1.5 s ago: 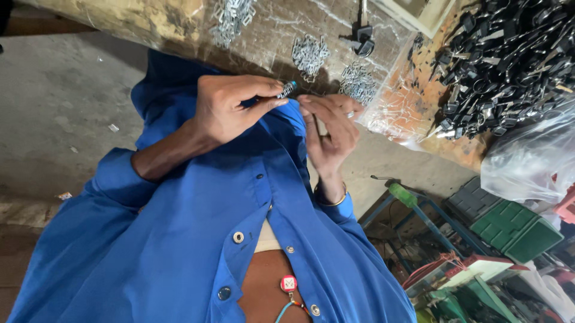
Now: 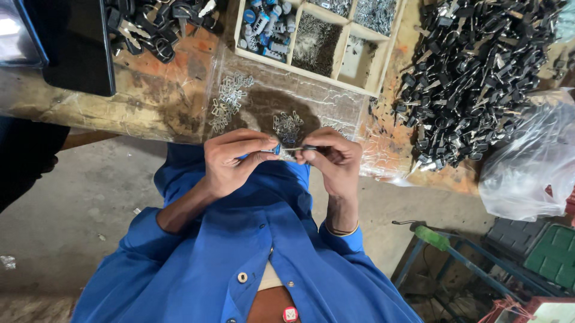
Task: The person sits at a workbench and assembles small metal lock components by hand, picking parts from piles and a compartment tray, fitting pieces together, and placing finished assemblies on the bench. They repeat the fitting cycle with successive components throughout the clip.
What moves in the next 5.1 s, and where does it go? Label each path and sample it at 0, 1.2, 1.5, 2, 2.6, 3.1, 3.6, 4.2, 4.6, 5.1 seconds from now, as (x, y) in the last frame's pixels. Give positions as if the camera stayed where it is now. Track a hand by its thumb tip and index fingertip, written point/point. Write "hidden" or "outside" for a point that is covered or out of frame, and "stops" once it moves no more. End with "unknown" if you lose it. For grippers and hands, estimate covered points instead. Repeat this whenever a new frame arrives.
metal lock cylinder with blue cap: hidden hidden hidden hidden hidden (319, 34) (328, 24) (330, 28) (327, 31) (326, 33)
pair of black-headed keys: hidden hidden hidden (376, 124) (337, 97) stops
left hand: (272, 153)/(272, 141) (278, 174)/(279, 158) (281, 129)/(282, 120) (287, 50)/(284, 37) (287, 37)/(284, 33) (304, 43)/(299, 39) (315, 36)/(319, 16) (321, 42)/(321, 20) (323, 47)/(319, 24) (325, 44)/(319, 24)
right hand: (308, 154)/(310, 145) (412, 129)/(423, 124) (415, 138)/(432, 136) (399, 118)/(404, 113) (336, 126)/(342, 110) (325, 70)/(331, 57) (340, 42)/(345, 31) (349, 25)/(352, 19) (345, 31)/(344, 21) (335, 34)/(335, 27)

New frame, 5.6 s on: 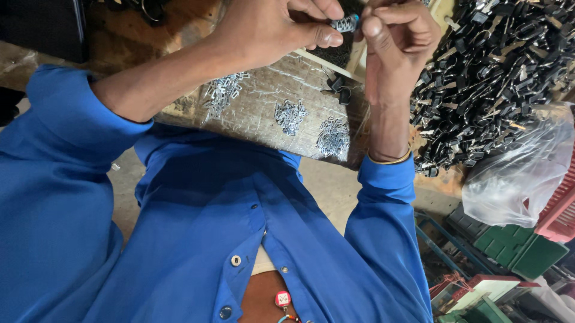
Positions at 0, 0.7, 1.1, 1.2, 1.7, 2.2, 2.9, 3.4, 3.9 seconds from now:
metal lock cylinder with blue cap: (345, 24) (334, 28) (336, 29) (335, 31) (334, 30) (345, 21) (340, 27) (344, 19) (345, 16)
left hand: (334, 37)/(332, 14) (332, 39)/(332, 20) (330, 42)/(331, 22) (330, 43)/(331, 22) (332, 44)/(331, 25) (336, 36)/(327, 18) (329, 35)/(333, 17) (331, 31)/(322, 18) (332, 27)/(318, 14)
right hand: (368, 27)/(376, 19) (339, 35)/(344, 24) (345, 30)/(349, 25) (342, 32)/(347, 26) (339, 35)/(344, 30) (334, 43)/(345, 29) (351, 24)/(352, 26) (358, 18)/(359, 17) (353, 19)/(359, 9)

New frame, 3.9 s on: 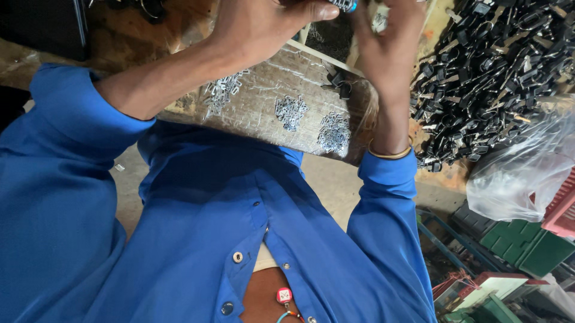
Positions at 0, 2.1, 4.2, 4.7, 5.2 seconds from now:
metal lock cylinder with blue cap: (344, 4) (344, 9) hidden (254, 153) (258, 153)
right hand: (353, 7)/outside (337, 31)/(348, 21) (328, 117)/(346, 110) (284, 165)/(301, 152) (279, 170)/(296, 148)

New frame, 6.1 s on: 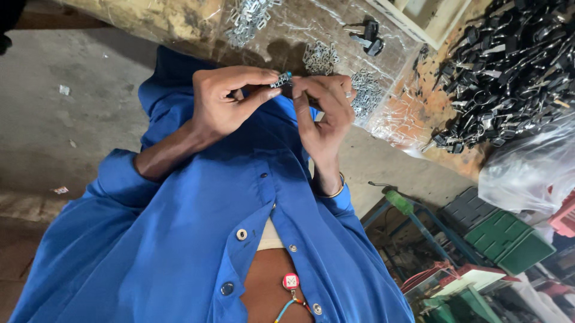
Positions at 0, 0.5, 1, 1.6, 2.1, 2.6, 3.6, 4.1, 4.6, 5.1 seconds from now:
metal lock cylinder with blue cap: (280, 80) (284, 81) (237, 67) (271, 85) (277, 87) (277, 84) (273, 84) (288, 95) stops
left hand: (274, 90)/(271, 75) (274, 93)/(273, 78) (232, 79)/(226, 66) (263, 95)/(262, 82) (271, 98)/(269, 83) (269, 98)/(265, 88) (264, 95)/(262, 82) (282, 107)/(279, 91) (283, 106)/(281, 97) (280, 103)/(279, 91)
right hand: (295, 90)/(299, 81) (292, 89)/(308, 76) (260, 75)/(266, 49) (283, 98)/(290, 88) (289, 99)/(293, 93) (286, 97)/(288, 89) (293, 108)/(304, 92) (298, 106)/(304, 103) (301, 109)/(304, 98) (317, 117)/(346, 100)

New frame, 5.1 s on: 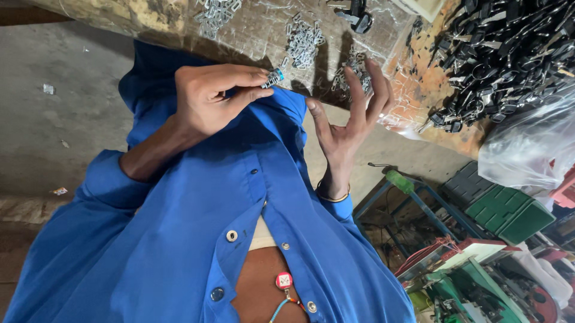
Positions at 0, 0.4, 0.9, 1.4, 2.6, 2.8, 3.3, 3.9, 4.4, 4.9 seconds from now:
metal lock cylinder with blue cap: (272, 79) (270, 75) (271, 75) (259, 71) (248, 65) (215, 45) (243, 58) (257, 62) (266, 74) (275, 87)
pair of black-headed keys: (357, 14) (357, 14) (357, 14) (357, 14) (357, 14) (357, 14) (357, 14) (357, 14) (357, 14) (362, 32)
left hand: (264, 88)/(261, 73) (263, 88)/(259, 71) (262, 87)/(258, 74) (254, 84)/(248, 68) (240, 76)/(233, 63) (212, 61)/(202, 48) (240, 71)/(229, 55) (250, 76)/(244, 62) (266, 99)/(269, 88) (274, 95)/(275, 77)
right hand: (305, 100)/(336, 79) (296, 102)/(302, 98) (276, 90)/(295, 81) (278, 94)/(279, 80) (254, 75)/(259, 61) (233, 64)/(243, 25) (268, 77)/(272, 73) (264, 76)/(271, 68) (269, 101)/(283, 85) (353, 32)/(370, 23)

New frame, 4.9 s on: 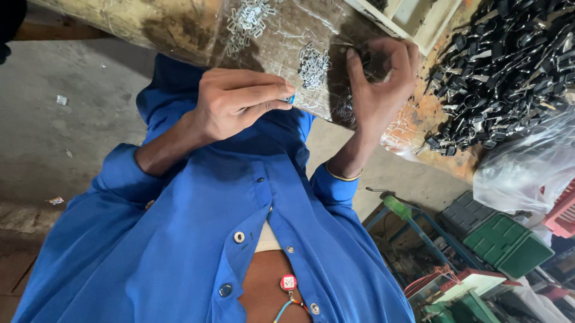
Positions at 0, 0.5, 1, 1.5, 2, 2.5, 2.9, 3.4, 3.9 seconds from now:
metal lock cylinder with blue cap: (287, 99) (284, 97) (283, 106) (279, 106) (285, 115) (281, 100) (280, 103) hidden hidden
pair of black-headed keys: (364, 57) (328, 101) (320, 110) (334, 106) (311, 112) (327, 107) (312, 109) hidden hidden
left hand: (285, 106)/(288, 89) (281, 98)/(283, 83) (282, 110)/(284, 94) (276, 107)/(253, 97) (282, 118)/(257, 106) (275, 99)/(236, 90) (274, 101)/(236, 95) (272, 171)/(257, 147) (284, 133)/(281, 121)
right hand: (356, 57)/(371, 51) (326, 110)/(339, 96) (308, 114)/(320, 102) (314, 115)/(317, 106) (284, 127)/(293, 103) (321, 111)/(332, 96) (305, 112)/(311, 106) (381, 108)/(380, 98) (475, 63)/(486, 51)

